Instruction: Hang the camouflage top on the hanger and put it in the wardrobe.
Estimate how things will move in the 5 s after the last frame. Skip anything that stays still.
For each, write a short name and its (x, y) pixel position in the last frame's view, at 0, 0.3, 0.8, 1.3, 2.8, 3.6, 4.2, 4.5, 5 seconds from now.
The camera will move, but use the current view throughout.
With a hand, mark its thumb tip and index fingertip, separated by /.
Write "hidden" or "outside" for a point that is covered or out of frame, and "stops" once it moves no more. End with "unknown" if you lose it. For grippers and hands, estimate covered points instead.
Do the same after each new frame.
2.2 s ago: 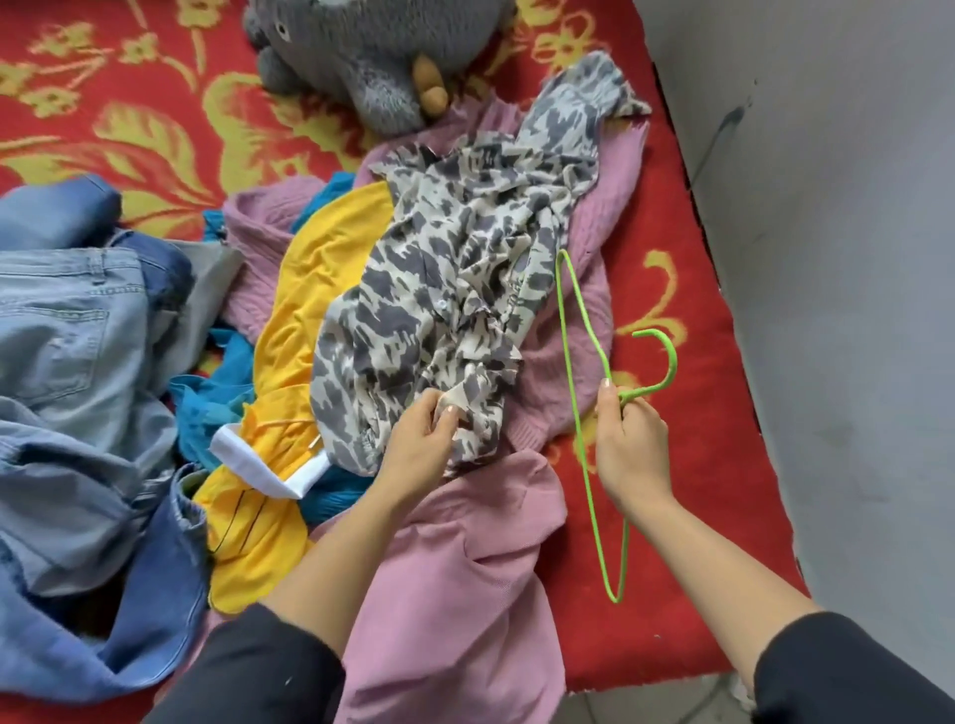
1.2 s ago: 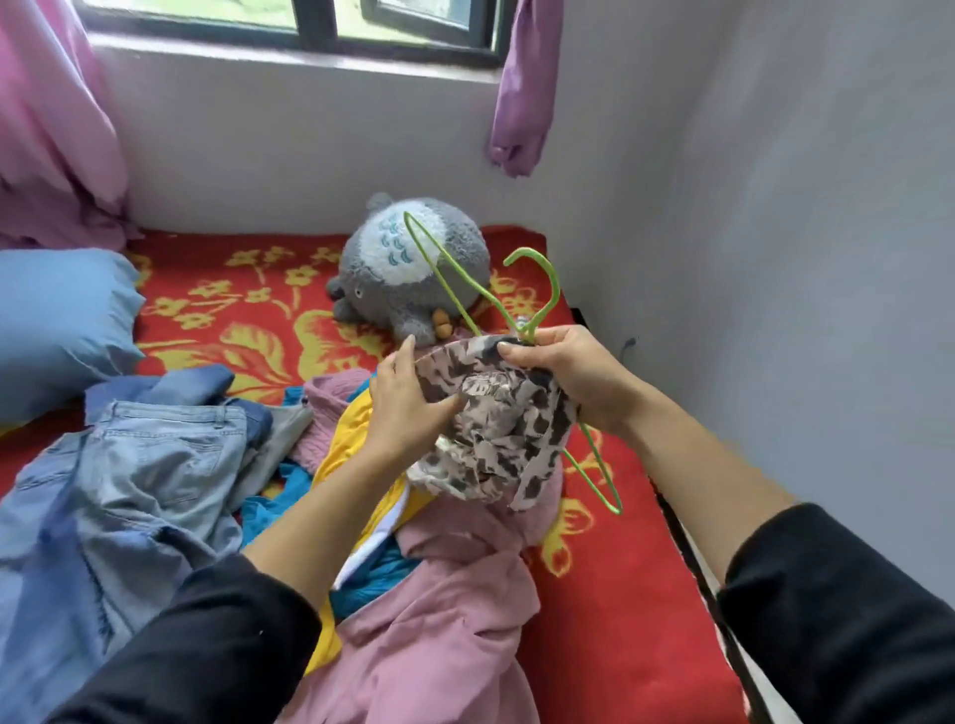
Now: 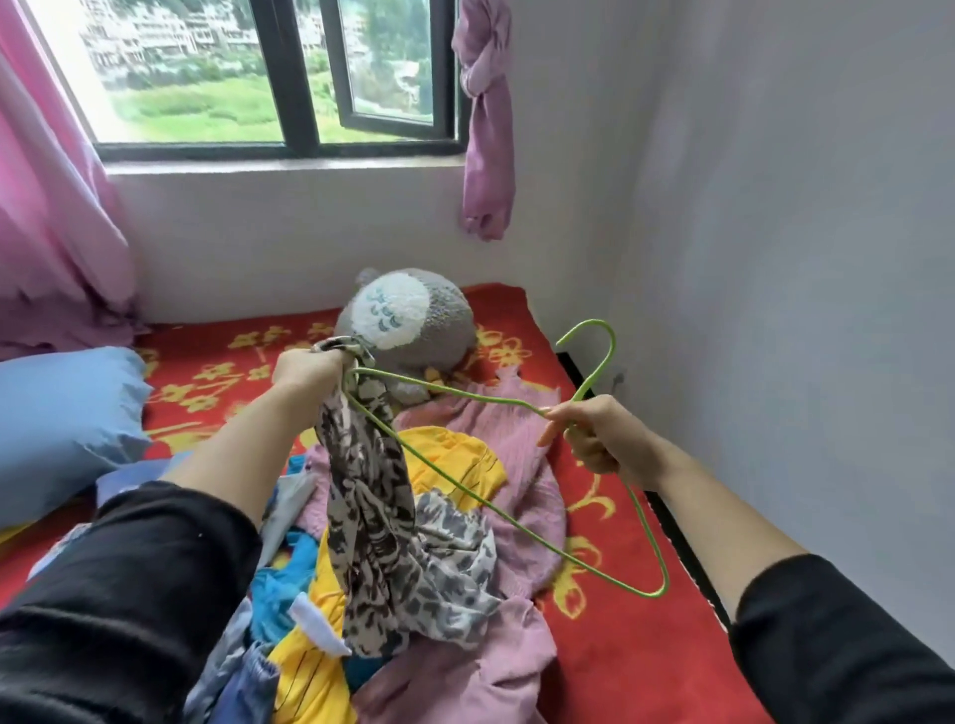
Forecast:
camouflage top: (391, 530) (414, 531) (438, 533) (415, 525) (397, 501) (347, 460) hidden hidden hidden
green hanger: (537, 440) (489, 450) (443, 434) (421, 398) (351, 398) (263, 162) hidden hidden hidden
left hand: (352, 353)/(345, 355) (421, 371)/(417, 379) (419, 424)/(426, 416) (388, 363)/(395, 383) (308, 393)/(326, 371) (52, 190)/(30, 164) unknown
right hand: (541, 408)/(541, 443) (477, 419)/(481, 451) (440, 407)/(472, 430) (455, 490)/(454, 506) (432, 400)/(417, 392) (337, 110)/(270, 110) unknown

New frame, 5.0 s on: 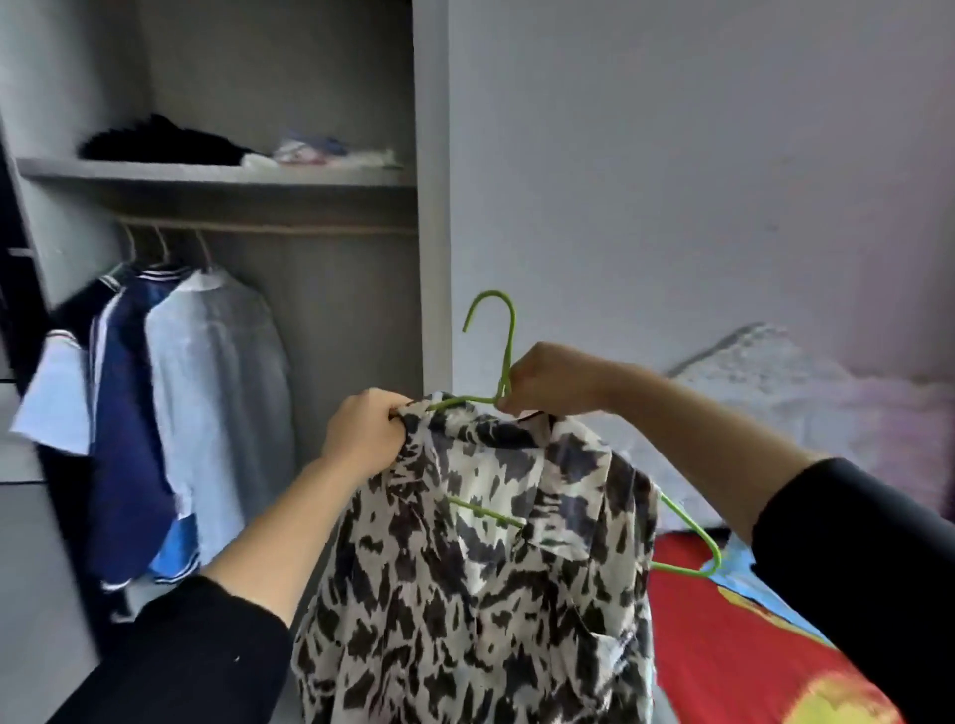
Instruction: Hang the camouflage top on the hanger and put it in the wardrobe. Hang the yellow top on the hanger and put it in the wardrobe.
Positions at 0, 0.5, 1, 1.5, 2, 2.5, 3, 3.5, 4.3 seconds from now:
camouflage top: (485, 582) (320, 409) (246, 336) (206, 285) (193, 291) (240, 264) stops
green hanger: (500, 425) (339, 361) (271, 309) (258, 257) (243, 268) (247, 302) (247, 302) hidden hidden
pink hanger: hidden (432, 282) (432, 282) (432, 282) (432, 282) (432, 282) (432, 282) (427, 281) (400, 331)
left hand: (406, 412)/(414, 437) (295, 357)/(309, 351) (234, 290)/(239, 275) (215, 230)/(223, 209) (210, 231)/(225, 215) (283, 213)/(290, 204) (356, 239)/(361, 220) (359, 241)/(362, 220) (369, 290)/(371, 272)
right hand: (502, 400)/(519, 414) (333, 343)/(345, 349) (273, 297)/(275, 300) (253, 246)/(256, 246) (232, 259)/(238, 266) (314, 260)/(312, 263) (403, 263)/(406, 251) (409, 268)/(413, 258) (374, 305)/(376, 312)

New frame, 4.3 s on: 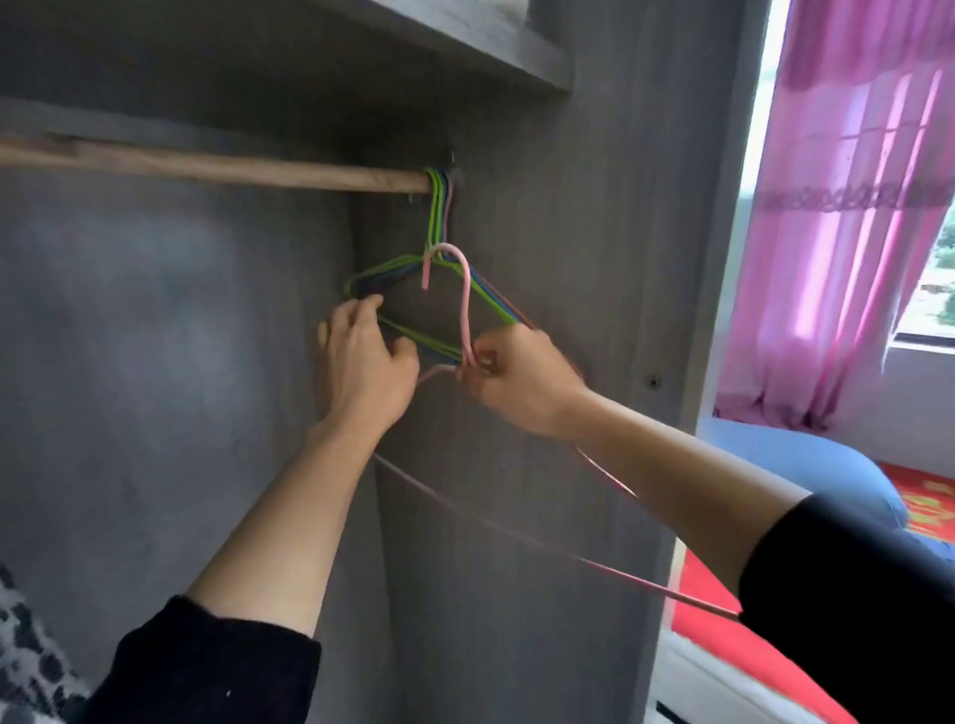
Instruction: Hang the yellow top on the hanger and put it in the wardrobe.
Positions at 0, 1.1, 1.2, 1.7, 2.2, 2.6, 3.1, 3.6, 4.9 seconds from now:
pink hanger: (477, 411) outside outside outside outside outside outside outside outside
left hand: (395, 336)/(372, 290) outside outside outside outside outside outside outside outside
right hand: (460, 370)/(482, 387) outside outside outside outside outside outside outside outside

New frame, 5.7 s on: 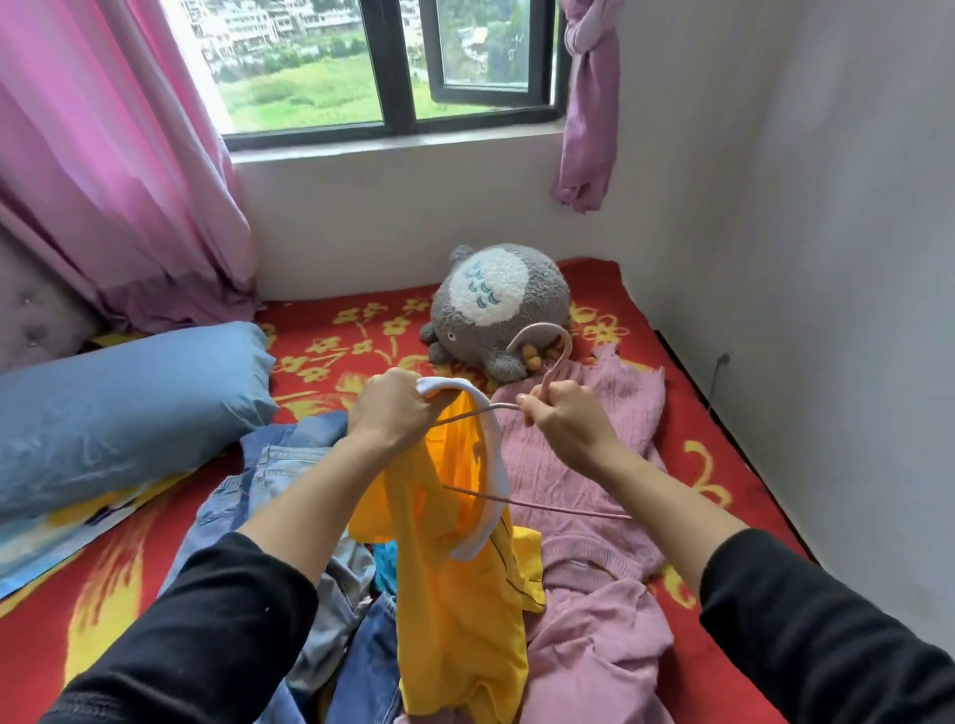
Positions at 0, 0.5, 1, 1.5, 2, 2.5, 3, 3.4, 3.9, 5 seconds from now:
yellow polo top: (448, 552) (450, 549) (449, 565) (447, 562) (445, 552) (433, 540) (434, 532) (376, 513) (349, 592) hidden
pink hanger: (522, 433) (504, 434) (496, 481) (446, 467) (439, 463) (405, 437) (398, 392) (321, 329) (16, 375) hidden
left hand: (457, 382)/(421, 413) (451, 431)/(450, 403) (465, 442)/(448, 452) (393, 428)/(373, 436) (383, 429)/(356, 433) (358, 422)/(330, 449) (355, 390)/(346, 418) (257, 326)/(262, 323) outside unknown
right hand: (521, 395)/(530, 427) (502, 398)/(505, 435) (487, 509)/(488, 504) (511, 471)/(525, 467) (550, 463)/(558, 453) (616, 465)/(612, 464) (472, 421)/(485, 424) (305, 290)/(308, 300) outside unknown

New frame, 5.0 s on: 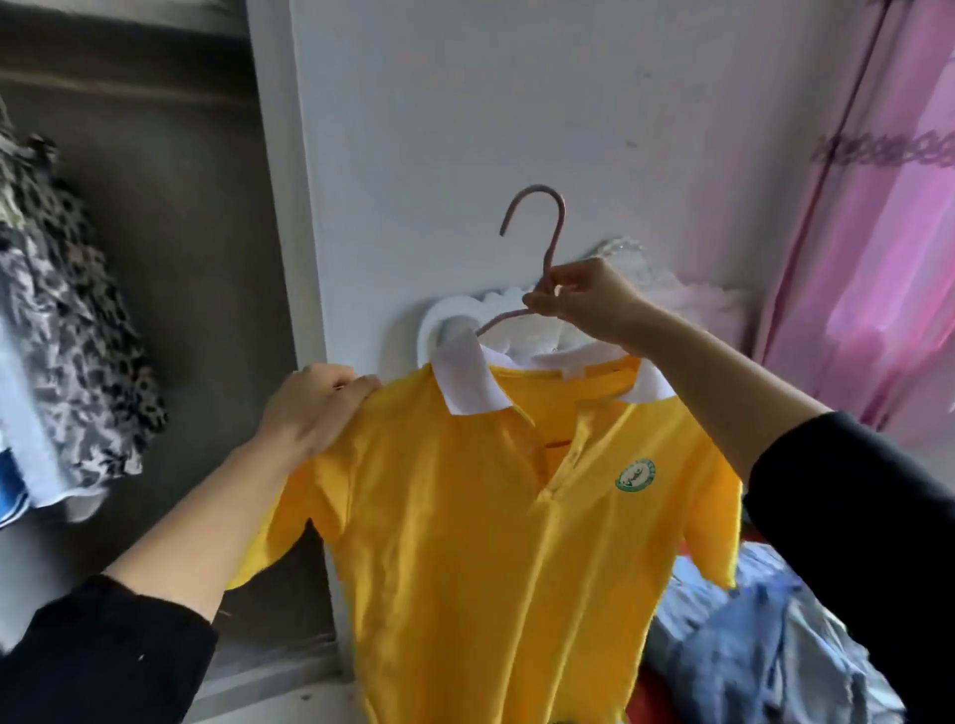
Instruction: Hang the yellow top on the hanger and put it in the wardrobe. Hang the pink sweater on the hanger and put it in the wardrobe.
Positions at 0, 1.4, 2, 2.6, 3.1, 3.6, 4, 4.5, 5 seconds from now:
yellow polo top: (507, 545) (241, 332) (140, 221) (87, 216) (59, 160) stops
pink hanger: (545, 328) (169, 227) (106, 125) (66, 126) (59, 139) stops
green hanger: hidden (289, 168) (289, 168) (289, 168) (289, 168) (289, 168) (288, 170) (251, 153) (236, 220)
left hand: (379, 366)/(356, 412) (125, 267)/(141, 250) (47, 104)/(42, 73) (14, 84)/(29, 52) (44, 81)/(40, 60) (151, 98)/(149, 78) (155, 106)/(150, 81) (155, 107)/(151, 82) (170, 153)/(168, 133)
right hand: (523, 299)/(532, 307) (164, 215)/(174, 220) (112, 119)/(112, 120) (67, 120)/(76, 135) (102, 136)/(119, 143) (241, 148)/(249, 133) (267, 154)/(275, 142) (223, 129)/(222, 135) (200, 187)/(200, 197)

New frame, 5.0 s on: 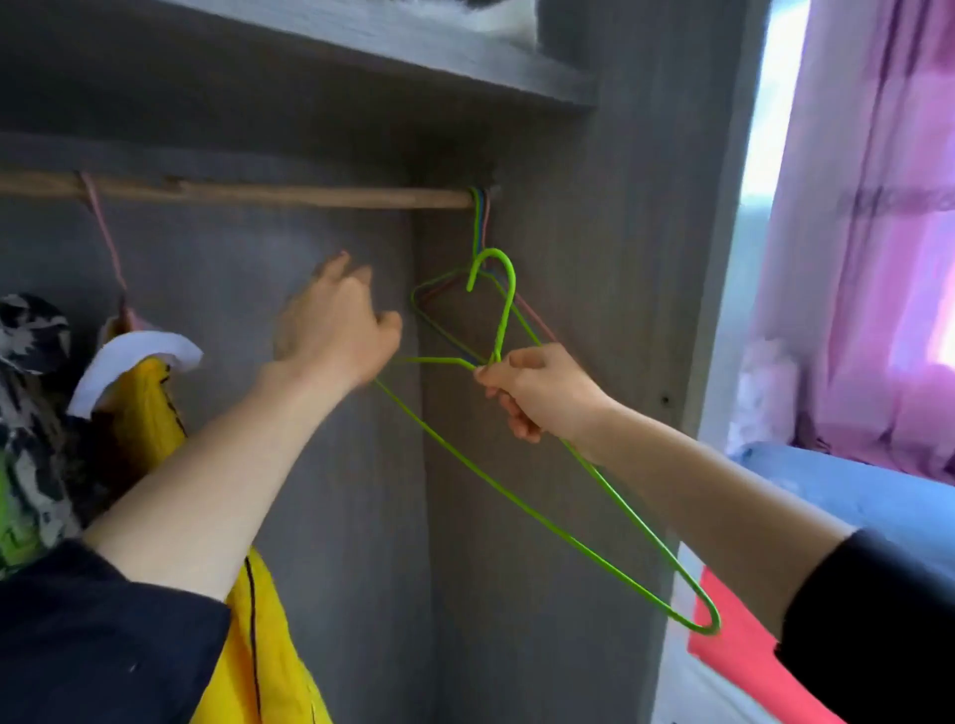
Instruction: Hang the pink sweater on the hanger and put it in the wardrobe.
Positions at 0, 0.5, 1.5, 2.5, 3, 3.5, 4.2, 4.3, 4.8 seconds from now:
green hanger: (500, 411) outside outside hidden outside outside outside outside hidden
left hand: (388, 311)/(364, 273) (892, 686)/(851, 584) outside outside outside outside outside outside outside
right hand: (475, 372)/(494, 394) outside outside unknown

